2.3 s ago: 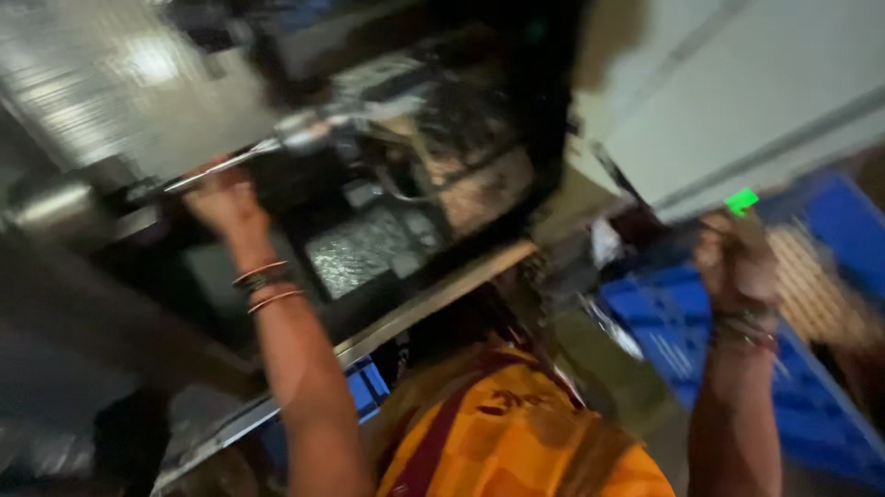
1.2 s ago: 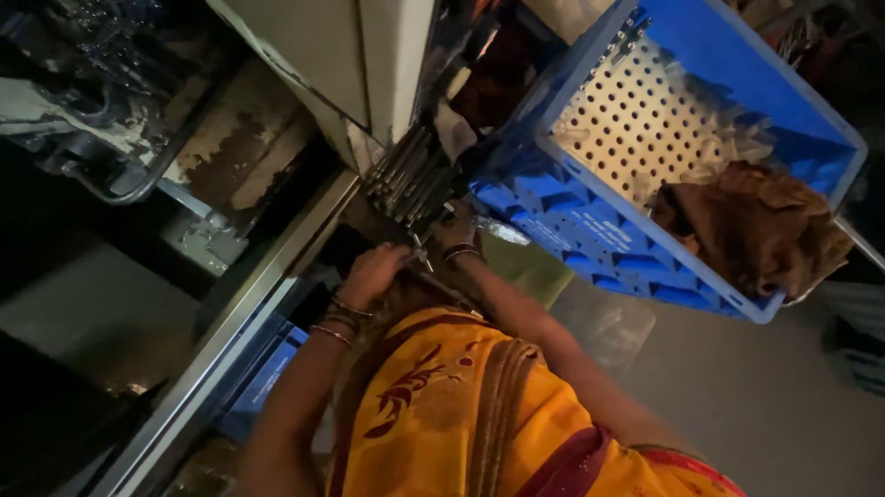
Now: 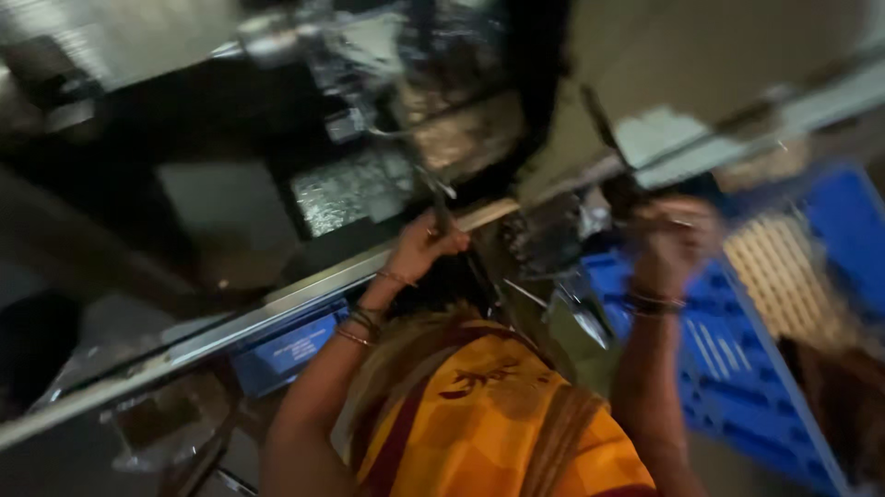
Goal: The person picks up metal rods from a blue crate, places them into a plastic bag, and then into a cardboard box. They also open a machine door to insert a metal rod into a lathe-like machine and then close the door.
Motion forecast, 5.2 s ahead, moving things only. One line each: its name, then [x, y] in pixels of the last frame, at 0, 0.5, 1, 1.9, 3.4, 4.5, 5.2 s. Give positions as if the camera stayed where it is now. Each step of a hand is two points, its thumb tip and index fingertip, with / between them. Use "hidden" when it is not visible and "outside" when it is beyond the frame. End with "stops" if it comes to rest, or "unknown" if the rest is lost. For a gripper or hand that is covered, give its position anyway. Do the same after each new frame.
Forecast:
machined steel rod: [527, 294] [527, 294] [527, 294] [527, 294] [496, 303] hidden [859, 179]
steel rod: [442, 214] [139, 117] [137, 109] [129, 95] [131, 79] hidden hidden
small metal lathe dog clamp: [555, 297] [555, 297] [555, 297] [555, 297] hidden hidden [644, 309]
small metal lathe dog clamp: [437, 186] [111, 115] [108, 110] [86, 108] hidden hidden hidden
sliding machine door with window and steel handle: [55, 283] [55, 283] [55, 283] [55, 283] [15, 188] [433, 157] [433, 157]
left hand: [456, 236]/[456, 227] [208, 102]/[193, 108] [197, 88]/[184, 96] [175, 68]/[170, 64] outside [625, 297]/[633, 258] [689, 300]/[691, 297]
right hand: [651, 208]/[661, 206] [707, 203]/[679, 191] [709, 211]/[682, 197] [718, 202]/[692, 191] [492, 298]/[494, 297] [620, 295]/[626, 286] [865, 180]/[880, 170]

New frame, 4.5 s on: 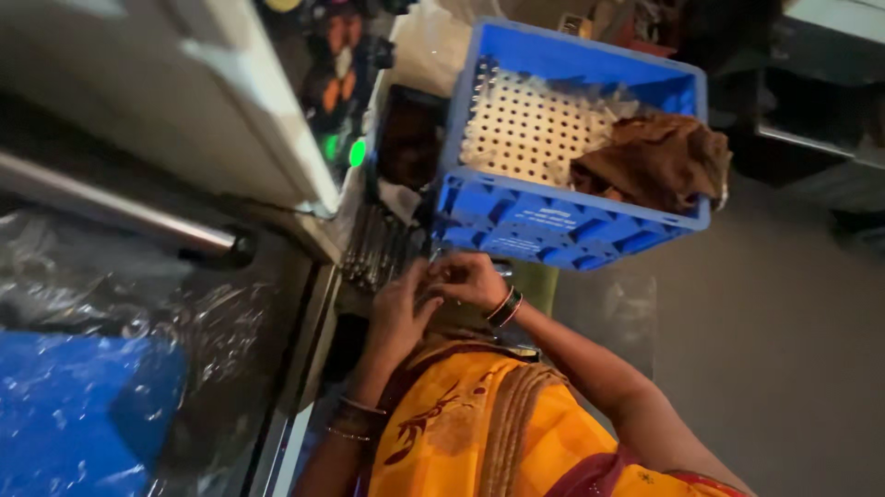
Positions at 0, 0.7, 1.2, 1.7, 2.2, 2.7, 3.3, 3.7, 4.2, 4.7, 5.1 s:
steel rod: hidden hidden hidden [448, 224] [440, 235] [435, 242] [430, 278] [457, 272] [486, 256] hidden hidden
left hand: [432, 294]/[410, 262] [473, 257]/[474, 251] [454, 257]/[454, 250] [443, 255]/[443, 248] [433, 265]/[433, 257] [414, 276]/[416, 270] [424, 294]/[407, 293] [454, 288]/[430, 296] [423, 270]/[404, 277] [424, 288]/[407, 284] [425, 280]/[412, 282]
right hand: [438, 286]/[437, 274] [514, 63]/[515, 49] [527, 65]/[529, 58] [515, 84]/[514, 74] [480, 255]/[468, 235] [465, 251]/[456, 240] [446, 288]/[440, 281] [474, 294]/[466, 282] [497, 264]/[493, 263] [467, 265]/[471, 265] [462, 271]/[467, 272]

